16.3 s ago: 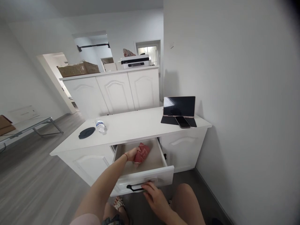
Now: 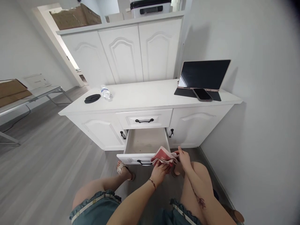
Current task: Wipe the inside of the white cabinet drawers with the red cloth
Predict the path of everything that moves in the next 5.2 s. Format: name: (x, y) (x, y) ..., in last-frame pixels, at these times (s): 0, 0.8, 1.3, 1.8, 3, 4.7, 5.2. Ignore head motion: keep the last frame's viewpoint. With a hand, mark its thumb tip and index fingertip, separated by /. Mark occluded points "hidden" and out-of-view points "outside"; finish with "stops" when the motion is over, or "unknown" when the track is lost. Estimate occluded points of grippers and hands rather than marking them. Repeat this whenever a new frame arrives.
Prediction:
red patterned cloth: (164, 157) (144, 163) (133, 165) (156, 165) (131, 162) hidden hidden
white drawer with black handle: (146, 160) (146, 160) (146, 160) (146, 159) (144, 160) (144, 135) (144, 133)
left hand: (167, 172)/(173, 165) (144, 172)/(151, 165) (136, 163)/(135, 158) (157, 160)/(162, 161) (118, 162)/(118, 160) unknown
right hand: (178, 146)/(174, 154) (177, 147)/(174, 155) (177, 147)/(174, 155) (177, 146)/(174, 155) (168, 151)/(167, 153) (148, 134)/(149, 136) (149, 140)/(149, 141)

